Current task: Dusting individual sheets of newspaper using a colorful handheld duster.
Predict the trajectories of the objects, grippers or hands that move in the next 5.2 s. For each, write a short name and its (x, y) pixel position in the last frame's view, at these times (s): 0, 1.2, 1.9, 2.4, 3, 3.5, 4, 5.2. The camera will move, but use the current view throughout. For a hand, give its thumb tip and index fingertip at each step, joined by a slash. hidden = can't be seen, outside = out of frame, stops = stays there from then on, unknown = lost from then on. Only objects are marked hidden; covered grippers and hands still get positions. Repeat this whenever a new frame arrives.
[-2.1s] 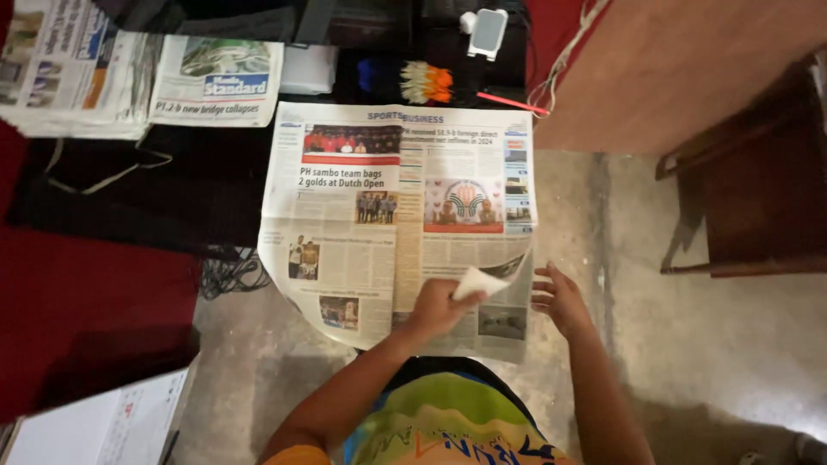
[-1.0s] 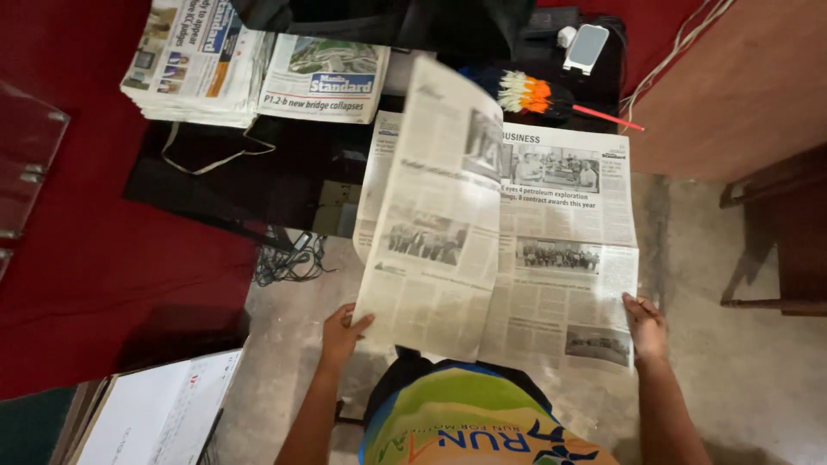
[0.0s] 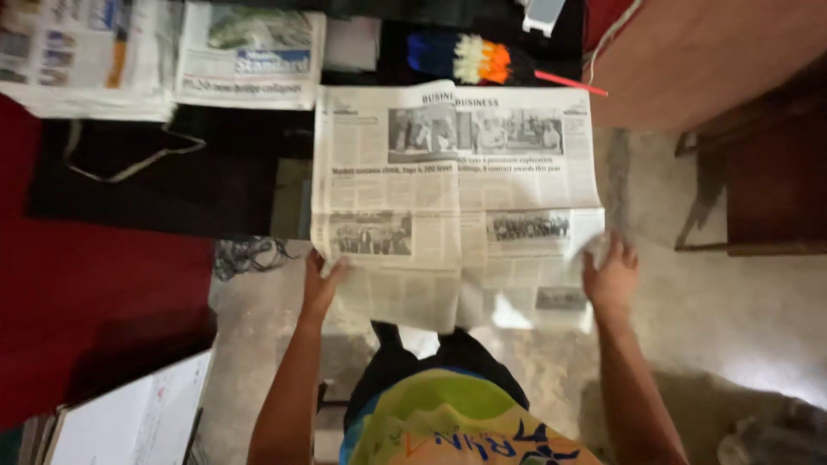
open newspaper: (459, 211) (486, 198) (486, 189) (488, 182) (501, 188) (504, 167) (509, 169) (501, 169)
multicolored duster with red handle: (488, 61) (488, 61) (488, 61) (490, 42) (500, 169) (487, 148) (468, 82) (411, 124)
left hand: (348, 260)/(322, 247) (362, 244)/(331, 212) (352, 258)/(337, 243) (355, 242)/(347, 229) (373, 173)/(364, 157) (441, 220)/(436, 210) (427, 153)/(430, 138) (377, 207)/(377, 206)
right hand: (586, 251)/(610, 235) (458, 222)/(469, 182) (536, 106)/(551, 76) (544, 67)/(548, 69) (501, 235)/(500, 224) (499, 188)/(513, 156) stops

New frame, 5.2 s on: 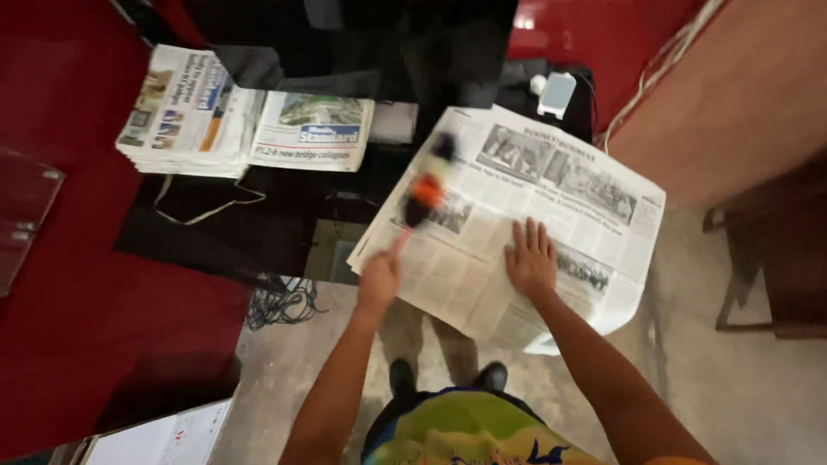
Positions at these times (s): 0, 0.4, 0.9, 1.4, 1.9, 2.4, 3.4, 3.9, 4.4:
open newspaper: (510, 229) (506, 214) (504, 212) (504, 208) (511, 213) (507, 228) (459, 249) (453, 238) (459, 236)
multicolored duster with red handle: (428, 189) (358, 205) (376, 239) (395, 255) (454, 282) (439, 227) (417, 213) (470, 185) (458, 196)
left hand: (396, 261)/(396, 261) (352, 277)/(355, 272) (349, 310)/(349, 308) (357, 322)/(356, 328) (383, 342)/(389, 334) (387, 304)/(388, 290) (404, 295)/(402, 278) (458, 266)/(454, 243) (456, 250)/(441, 218)
right hand: (507, 244)/(517, 218) (506, 237)/(515, 211) (505, 235)/(514, 208) (508, 233)/(518, 207) (501, 242)/(519, 212) (507, 248)/(519, 221) (469, 281)/(462, 253) (470, 245)/(466, 244) (500, 246)/(495, 232)

